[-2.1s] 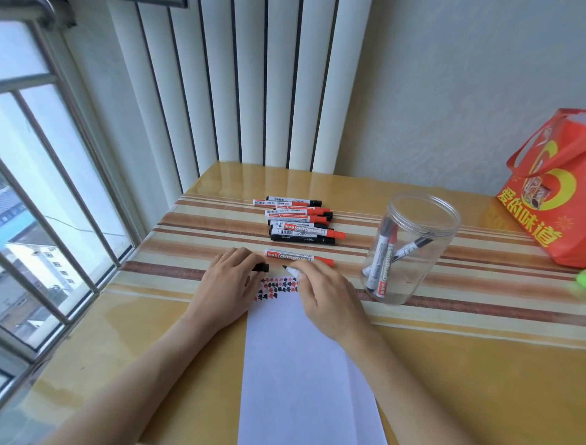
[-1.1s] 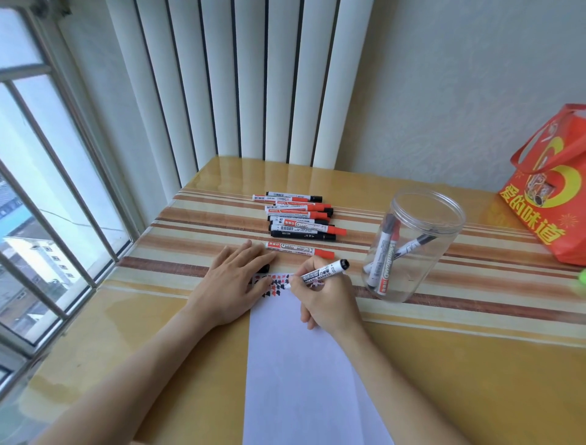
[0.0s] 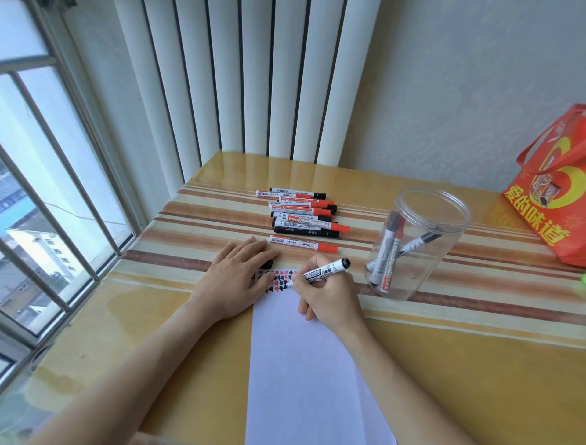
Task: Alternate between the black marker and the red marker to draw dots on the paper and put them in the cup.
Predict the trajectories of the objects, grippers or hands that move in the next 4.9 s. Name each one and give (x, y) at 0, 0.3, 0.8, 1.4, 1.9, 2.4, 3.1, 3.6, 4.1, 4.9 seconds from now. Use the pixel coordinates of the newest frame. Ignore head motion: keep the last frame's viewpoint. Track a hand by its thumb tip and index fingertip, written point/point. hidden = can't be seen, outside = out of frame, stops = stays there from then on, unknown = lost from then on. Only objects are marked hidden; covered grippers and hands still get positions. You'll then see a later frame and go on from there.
white marker with black ends: (321, 273) (322, 272) (330, 270) (308, 279) (303, 275) (299, 276) (451, 163) (395, 237) (394, 256) (394, 256)
black marker cap: (266, 264) (267, 264) (263, 263) (270, 271) (268, 269) (267, 272) (490, 135) (412, 198) (399, 228) (399, 228)
red marker cap: (327, 248) (327, 248) (327, 248) (327, 248) (327, 248) (327, 248) (327, 248) (327, 248) (305, 255) (272, 266)
left hand: (271, 272)/(276, 249) (271, 271)/(276, 248) (263, 265)/(272, 254) (274, 273)/(277, 266) (267, 273)/(274, 265) (268, 276)/(272, 270) (274, 274)/(280, 269) (274, 279)/(286, 257) (276, 277)/(287, 254) (272, 268)/(275, 263)
right hand: (297, 276)/(304, 281) (299, 277)/(304, 282) (302, 271)/(309, 276) (285, 275)/(283, 271) (301, 277)/(304, 273) (291, 278)/(299, 275) (448, 168)/(513, 104) (406, 196)/(408, 191) (330, 231)/(322, 230) (290, 259)/(295, 258)

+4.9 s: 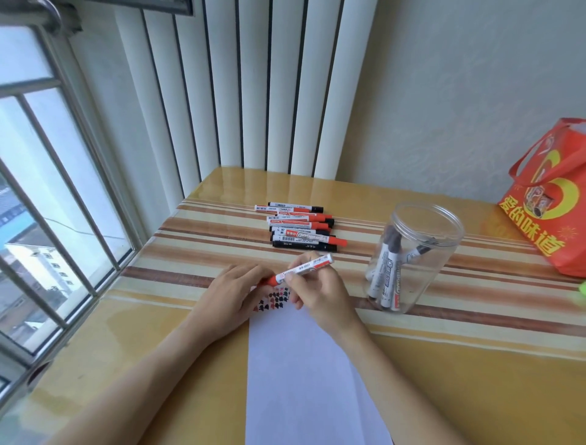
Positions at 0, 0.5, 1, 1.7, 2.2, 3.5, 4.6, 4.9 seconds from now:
white marker with red tip: (300, 269) (284, 289) (280, 291) (289, 293) (326, 259) (338, 278) stops
red marker cap: (270, 281) (273, 285) (271, 287) (260, 269) (256, 275) hidden hidden hidden
white paper sheet with dots: (309, 367) (307, 372) (305, 389) (308, 387) (319, 357) stops
left hand: (270, 284)/(273, 278) (270, 282)/(270, 283) (265, 283)/(269, 288) (258, 272)/(258, 267) (256, 279)/(255, 271) (283, 307)/(284, 268) stops
right hand: (288, 274)/(293, 274) (278, 292)/(281, 284) (272, 294)/(278, 290) (270, 323)/(298, 296) (324, 263)/(314, 236) (314, 282)/(319, 285) stops

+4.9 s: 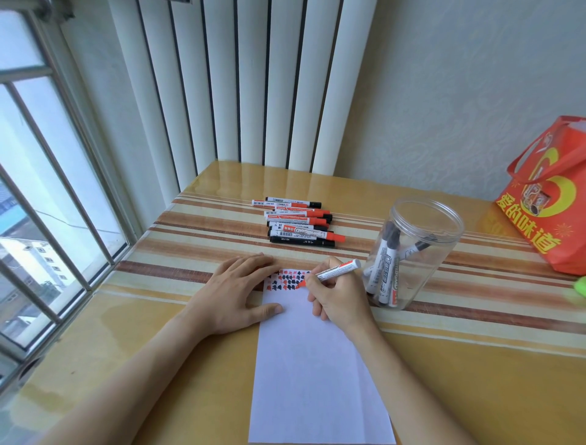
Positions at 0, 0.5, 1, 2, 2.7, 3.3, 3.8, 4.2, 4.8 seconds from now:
white marker with red tip: (332, 273) (342, 270) (314, 280) (295, 284) (407, 184) (396, 253) (396, 271) stops
white marker with red tip: (309, 233) (309, 233) (309, 233) (309, 233) (309, 233) (309, 233) (305, 231) (305, 240) (310, 272)
red marker cap: hidden (251, 271) (269, 278) (267, 281) (429, 157) (409, 217) (408, 255) stops
red marker cap: (336, 238) (336, 238) (336, 238) (336, 238) (336, 238) (336, 238) (320, 251) (306, 263) (282, 283)
left hand: (280, 303)/(280, 263) (246, 278)/(250, 268) (266, 279)/(270, 275) (268, 279)/(267, 274) (272, 282)/(282, 262) (274, 282)/(282, 258) (270, 277)/(269, 247) (273, 284)/(274, 251) (278, 301)/(281, 262)
right hand: (309, 275)/(315, 279) (315, 268)/(320, 275) (289, 283)/(290, 278) (285, 285)/(294, 282) (403, 192)/(449, 131) (423, 208)/(418, 216) (332, 232)/(323, 229) (336, 246)/(329, 244) (295, 278)/(293, 276)

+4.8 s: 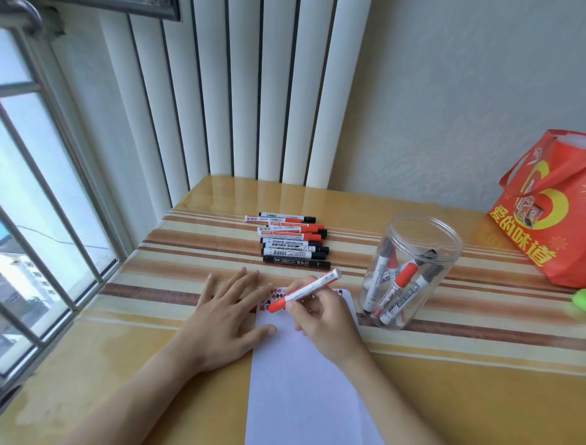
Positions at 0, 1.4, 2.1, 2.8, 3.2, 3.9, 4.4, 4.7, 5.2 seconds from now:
white marker with red tip: (305, 291) (279, 307) (304, 299) (332, 293) (333, 297) (332, 297) (332, 297) (332, 297) (321, 297)
red marker cap: (277, 306) (274, 307) (258, 288) (260, 286) (259, 286) stops
left hand: (273, 325)/(275, 282) (257, 303)/(268, 307) (264, 298)/(265, 270) (283, 329)/(285, 287) (284, 331)/(283, 286) (284, 332)/(284, 286) (284, 333)/(284, 287) (281, 319)/(284, 283) (249, 291)/(259, 284)
right hand: (289, 299)/(287, 297) (273, 310)/(285, 311) (317, 291)/(297, 273) (305, 293)/(311, 296) (309, 300)/(317, 305) (306, 300)/(315, 305) (307, 300)/(315, 304) (308, 301)/(317, 305) (297, 297)/(300, 293)

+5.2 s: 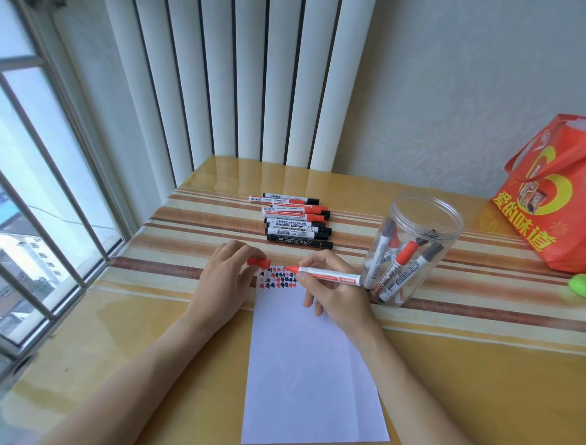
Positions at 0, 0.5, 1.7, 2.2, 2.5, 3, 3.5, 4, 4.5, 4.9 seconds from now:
white marker with red tip: (323, 274) (313, 283) (301, 282) (302, 282) (294, 273) (471, 173) (381, 255) stops
all-black marker: (299, 241) (299, 241) (299, 241) (299, 241) (299, 241) (299, 241) (299, 241) (295, 240) (303, 233) (300, 266)
red marker cap: (259, 262) (270, 277) (270, 279) (272, 279) (270, 270) (504, 152) (386, 232) stops
slim black marker cap: (323, 244) (323, 244) (323, 244) (323, 244) (323, 244) (323, 244) (323, 244) (305, 252) (284, 262) (265, 271)
left hand: (253, 267)/(263, 261) (268, 279)/(277, 274) (270, 279)/(273, 275) (274, 279)/(275, 275) (272, 273)/(269, 242) (277, 284)/(280, 260) (281, 293)/(279, 262) (281, 293)/(280, 262) (280, 288)/(279, 261) (269, 274)/(265, 273)
right hand: (300, 273)/(303, 269) (294, 280)/(302, 276) (294, 281)/(301, 283) (293, 280)/(301, 286) (296, 276)/(298, 270) (452, 180)/(464, 179) (394, 205)/(416, 198) (322, 245)/(315, 238) (312, 246)/(316, 248) (298, 261)/(302, 258)

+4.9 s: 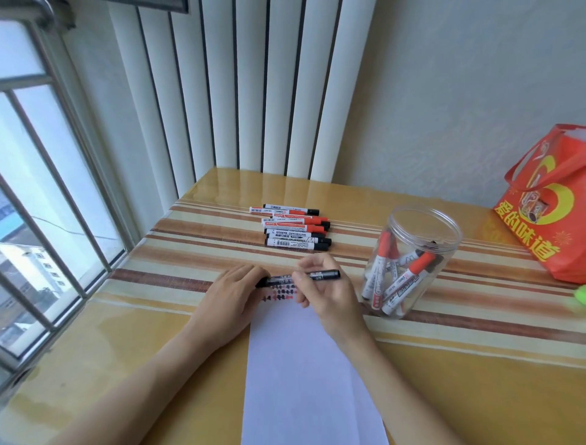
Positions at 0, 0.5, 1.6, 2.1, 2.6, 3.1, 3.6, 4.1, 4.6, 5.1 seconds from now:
all-black marker: (299, 278) (286, 289) (323, 277) (296, 300) (338, 268) (341, 283) (337, 284) stops
slim black marker cap: (264, 283) (272, 290) (256, 270) stops
left hand: (267, 286)/(263, 285) (272, 290)/(277, 285) (260, 284)/(256, 259) (276, 300)/(273, 256) (277, 307)/(277, 269) (282, 310)/(281, 266) (280, 309)/(280, 267) stops
right hand: (296, 273)/(301, 270) (294, 294)/(294, 290) (321, 277)/(304, 272) (294, 310)/(302, 279) (321, 270)/(314, 278) (318, 282)/(320, 280) (315, 286)/(316, 289) stops

